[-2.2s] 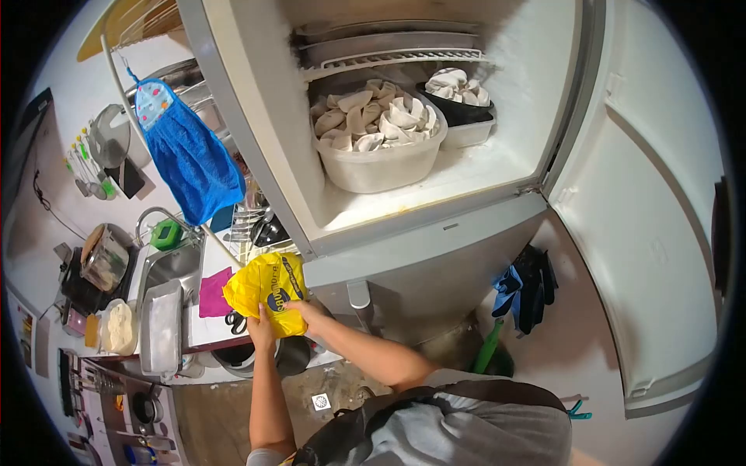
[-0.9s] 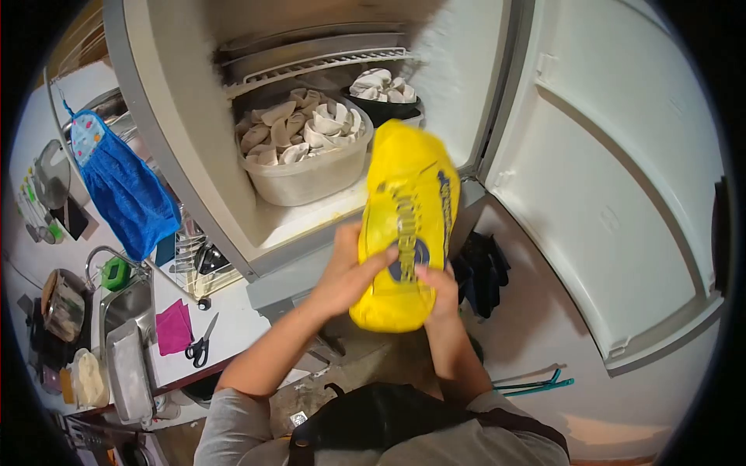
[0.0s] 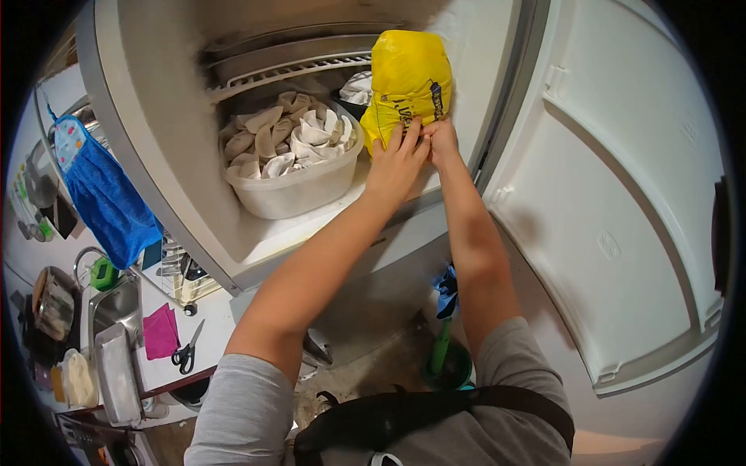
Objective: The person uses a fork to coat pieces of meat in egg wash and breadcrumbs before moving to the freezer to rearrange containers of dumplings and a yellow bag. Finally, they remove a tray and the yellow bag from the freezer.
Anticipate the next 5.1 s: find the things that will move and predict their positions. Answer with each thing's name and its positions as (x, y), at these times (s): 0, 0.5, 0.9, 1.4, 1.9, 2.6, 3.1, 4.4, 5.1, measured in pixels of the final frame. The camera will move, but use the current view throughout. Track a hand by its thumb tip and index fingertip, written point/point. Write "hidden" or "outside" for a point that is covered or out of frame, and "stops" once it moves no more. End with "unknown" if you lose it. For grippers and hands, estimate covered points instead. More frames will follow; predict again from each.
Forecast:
yellow plastic bag: (408, 89) (407, 85) (401, 86) (402, 85) (400, 84) (407, 97) (368, 185) (254, 370) (237, 374)
black dish of dumplings: (357, 93) (357, 93) (357, 93) (357, 93) (357, 93) (357, 93) (357, 93) (390, 98) (329, 11)
left hand: (410, 158)/(427, 131) (412, 148)/(423, 127) (401, 157)/(409, 130) (406, 158)/(421, 123) (405, 161)/(415, 123) (409, 182)/(391, 130) (395, 253)/(370, 209) (238, 389)/(254, 356) (214, 394)/(234, 365)
right hand: (423, 124)/(422, 106) (423, 125)/(434, 116) (411, 125)/(430, 112) (421, 114)/(445, 97) (417, 112)/(444, 97) (395, 139)/(410, 124) (407, 251)/(422, 204) (422, 116)/(420, 102) outside

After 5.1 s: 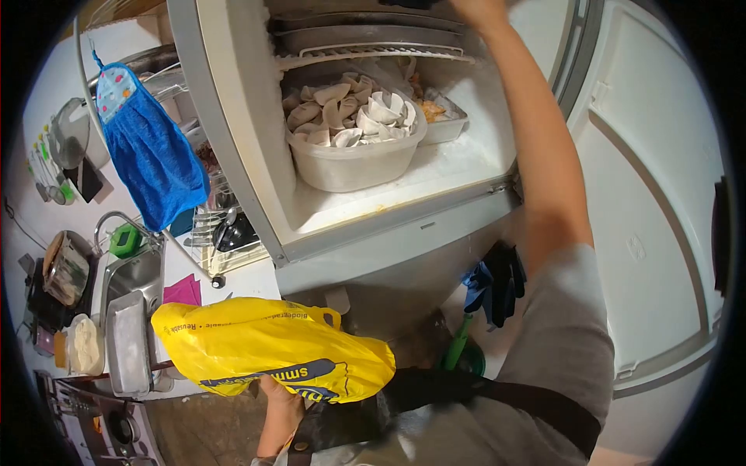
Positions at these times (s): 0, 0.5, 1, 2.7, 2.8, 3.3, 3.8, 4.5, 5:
yellow plastic bag: (273, 348) (258, 364) (386, 271) (354, 67) (357, 68) (349, 74) (352, 68) stops
black dish of dumplings: (410, 2) (360, 4) outside outside outside outside outside outside outside
left hand: (250, 367)/(276, 337) (246, 385)/(257, 349) (393, 284)/(390, 252) (244, 324)/(241, 320) (247, 321)/(243, 317) (253, 320)/(251, 318) (238, 329)/(234, 328) (216, 343)/(214, 342) (224, 336)/(222, 336)
right hand: outside outside (484, 211)/(432, 220) (363, 70)/(368, 58) (361, 68)/(360, 56) (395, 70)/(389, 61) outside outside outside

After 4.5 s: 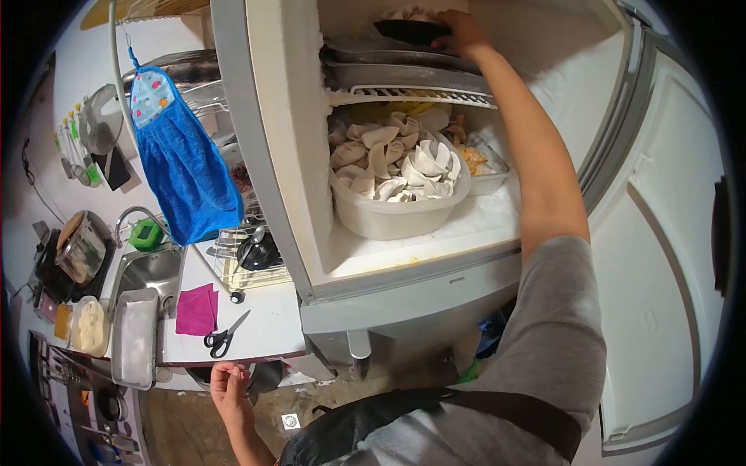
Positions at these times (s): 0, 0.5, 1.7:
black dish of dumplings: (413, 27) (453, 33) (476, 141)
right hand: (437, 37)/(437, 16) (478, 28)/(477, 3) (491, 161)/(494, 151)

